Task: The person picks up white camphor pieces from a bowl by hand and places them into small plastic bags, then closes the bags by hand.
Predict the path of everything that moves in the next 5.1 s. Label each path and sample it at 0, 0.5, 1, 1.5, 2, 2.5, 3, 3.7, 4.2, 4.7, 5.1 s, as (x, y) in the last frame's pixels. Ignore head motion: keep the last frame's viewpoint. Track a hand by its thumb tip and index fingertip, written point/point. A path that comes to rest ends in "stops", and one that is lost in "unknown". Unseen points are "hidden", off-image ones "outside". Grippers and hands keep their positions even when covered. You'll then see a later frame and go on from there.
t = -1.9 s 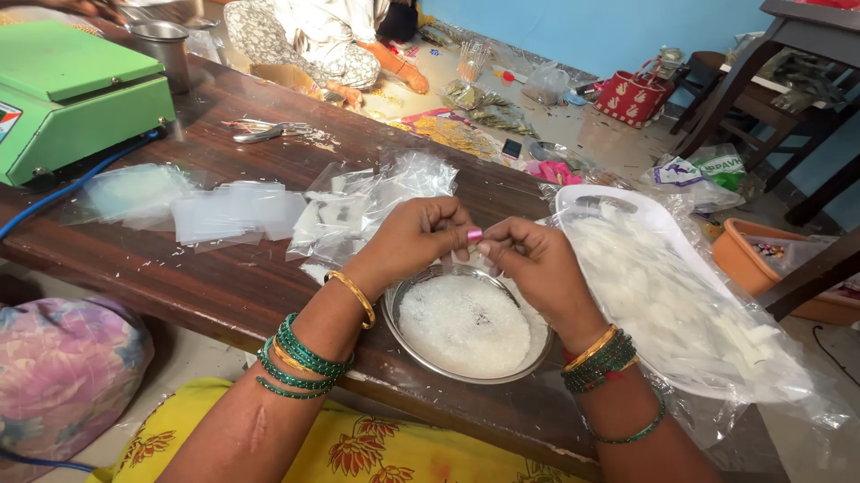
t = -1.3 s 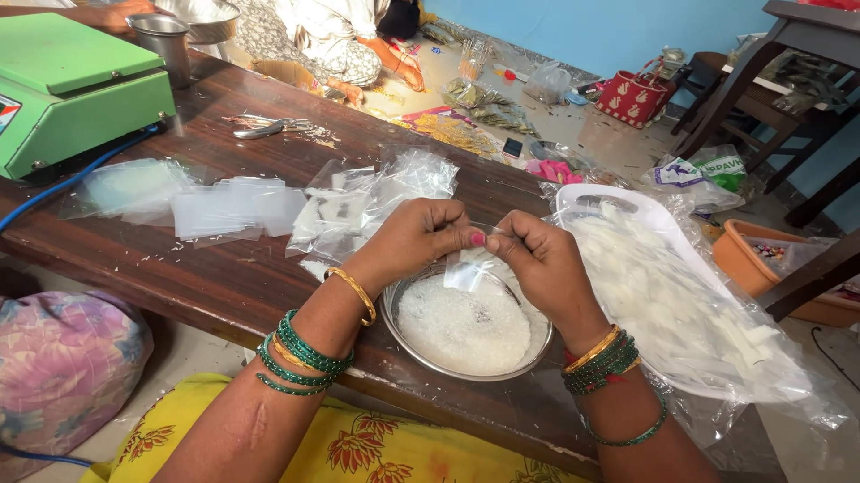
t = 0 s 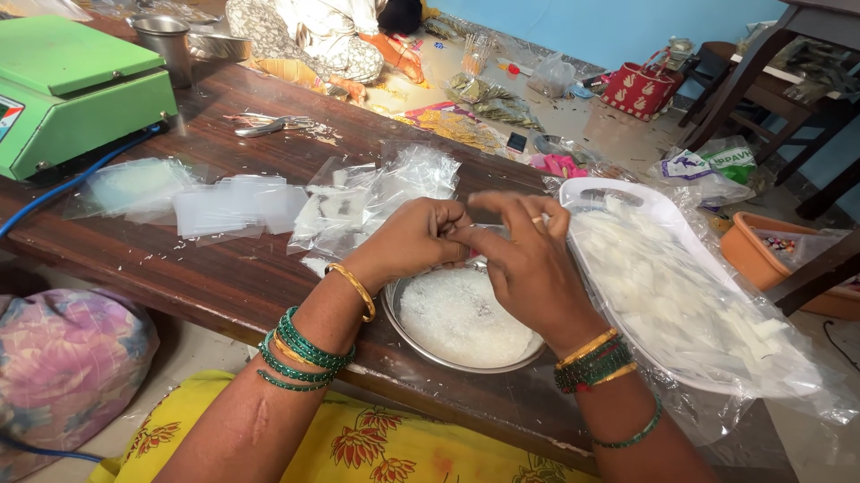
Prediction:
small clear plastic bag: (473, 239) (469, 233) (466, 242) (464, 240) (469, 221) (447, 248) hidden hidden hidden hidden hidden
left hand: (465, 253)/(466, 246) (455, 236)/(468, 204) (455, 234)/(467, 205) (458, 240)/(468, 215) (464, 233)/(462, 214) (468, 277)/(499, 219) (469, 273)/(485, 238) (463, 276)/(454, 252) (464, 274)/(458, 250) (464, 276)/(462, 253) (464, 278)/(468, 254)
right hand: (495, 257)/(460, 238) (482, 246)/(478, 237) (480, 273)/(480, 268) (473, 284)/(474, 268) (470, 278)/(468, 236) (483, 270)/(453, 252) (485, 275)/(453, 256) (481, 278)/(450, 256) stops

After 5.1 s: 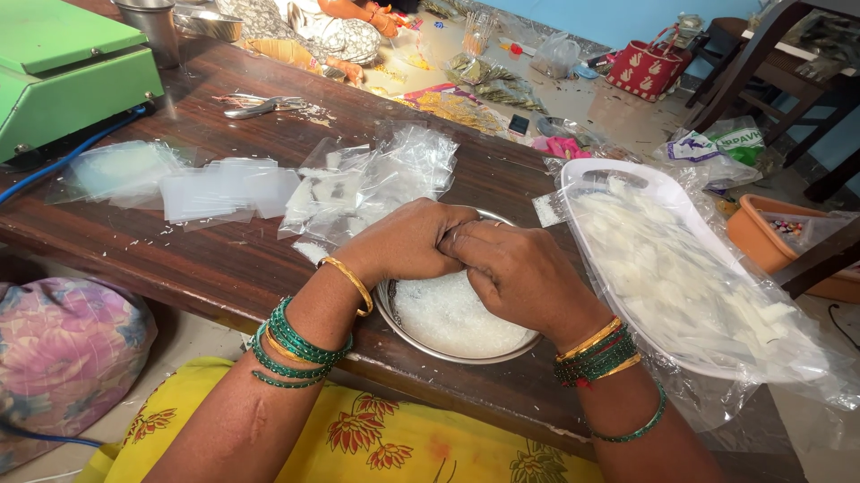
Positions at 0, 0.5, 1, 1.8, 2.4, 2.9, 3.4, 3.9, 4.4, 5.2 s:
right hand: (476, 264)/(451, 246) (473, 261)/(449, 247) (471, 262)/(447, 247) (468, 265)/(452, 254) (465, 268)/(449, 256) (465, 269)/(451, 258) (465, 270)/(451, 260) (466, 270)/(451, 262) (464, 272)/(454, 268) (464, 272)/(456, 268)

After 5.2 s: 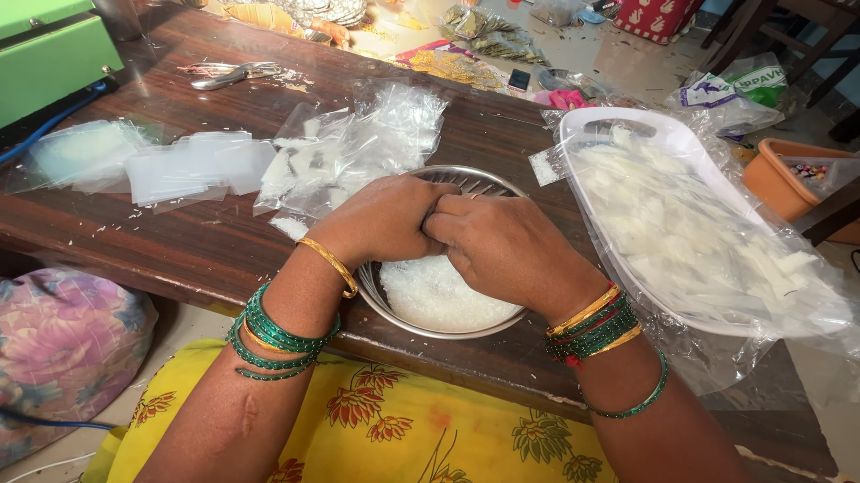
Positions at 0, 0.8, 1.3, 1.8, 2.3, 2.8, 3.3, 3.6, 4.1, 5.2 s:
left hand: (445, 248)/(457, 208) (447, 243)/(454, 199) (448, 213)/(459, 185) (449, 213)/(443, 198) (443, 205)/(438, 208) (443, 198)/(435, 204) (448, 201)/(437, 207) (463, 257)/(458, 193) (457, 223)/(463, 181) (454, 223)/(460, 181)
right hand: (450, 244)/(441, 240) (456, 236)/(434, 225) (462, 214)/(458, 208) (464, 215)/(443, 193) (468, 200)/(473, 185) (474, 195)/(484, 183) (468, 211)/(457, 189) (467, 218)/(454, 195) (491, 207)/(468, 200) (482, 280)/(464, 267)

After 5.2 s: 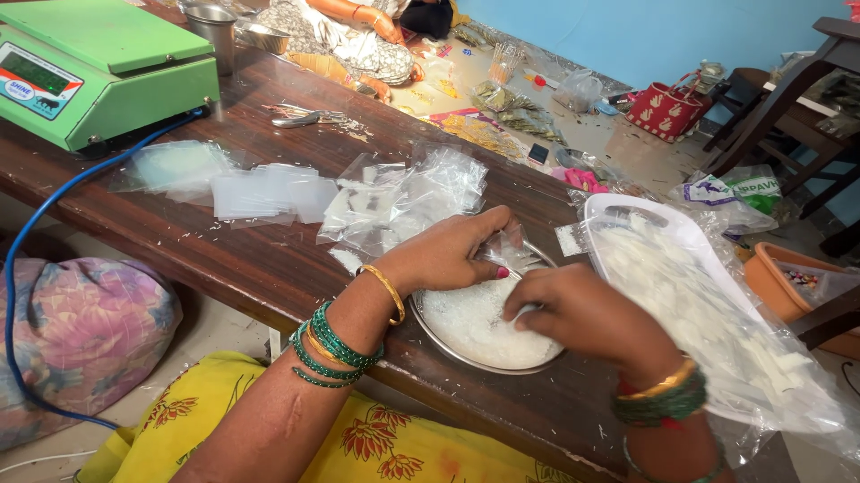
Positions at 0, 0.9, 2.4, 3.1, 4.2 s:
small clear plastic bag: (504, 250) (501, 262) (499, 269) (502, 258) (493, 269)
left hand: (503, 273)/(513, 237) (499, 292)/(509, 257) (487, 292)/(503, 260) (496, 285)/(506, 255) (507, 247)/(504, 259)
right hand: (521, 328)/(506, 314) (525, 264)/(522, 248) (536, 286)/(530, 276) (549, 254)/(536, 247) (519, 272)/(528, 256)

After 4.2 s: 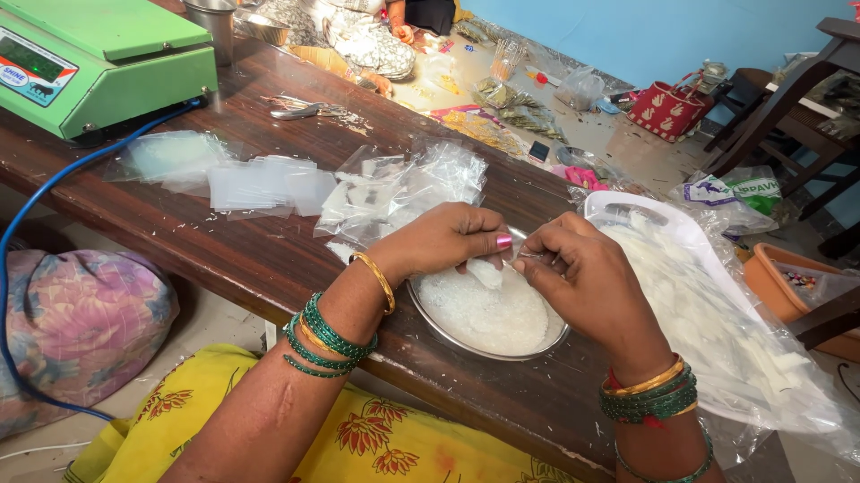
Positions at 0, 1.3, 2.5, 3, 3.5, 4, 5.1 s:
small clear plastic bag: (493, 264) (500, 247) (503, 240) (478, 198) (467, 184) (387, 184) (416, 201)
left hand: (507, 242)/(504, 255) (505, 259)/(504, 245) (504, 250)/(492, 240) (480, 194)/(463, 199) (472, 188)/(461, 193) (363, 168)/(360, 148) (433, 203)/(429, 201)
right hand: (519, 267)/(529, 252) (514, 253)/(530, 246) (505, 249)/(509, 217) (494, 263)/(509, 177) (488, 292)/(487, 271) (488, 297)/(491, 278) (491, 301)/(493, 282)

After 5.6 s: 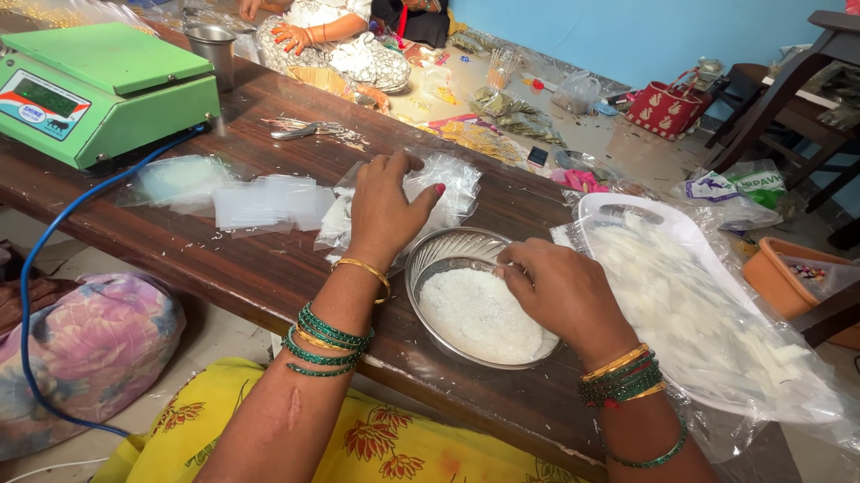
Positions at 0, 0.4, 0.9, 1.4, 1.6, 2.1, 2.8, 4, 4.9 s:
small clear plastic bag: (410, 217) (398, 231) (398, 231) (398, 231) (398, 231) (398, 231) hidden hidden hidden
small clear plastic bag: hidden hidden hidden hidden (263, 185) (309, 148) (513, 259) (504, 242) (498, 255)
left hand: (438, 192)/(415, 167) (350, 193)/(339, 184) (311, 193)/(303, 183) (297, 187)/(298, 178) (313, 194)/(302, 179) (311, 145)/(294, 147) (513, 261)/(511, 261) (501, 235)/(500, 237) (501, 229)/(469, 235)
right hand: (501, 269)/(506, 262) (503, 269)/(509, 264) (499, 272)/(505, 263) (496, 274)/(505, 267) (495, 276)/(504, 270) (497, 273)/(505, 265) (525, 236)/(520, 219) (526, 235)/(530, 235) (512, 238)/(529, 268)

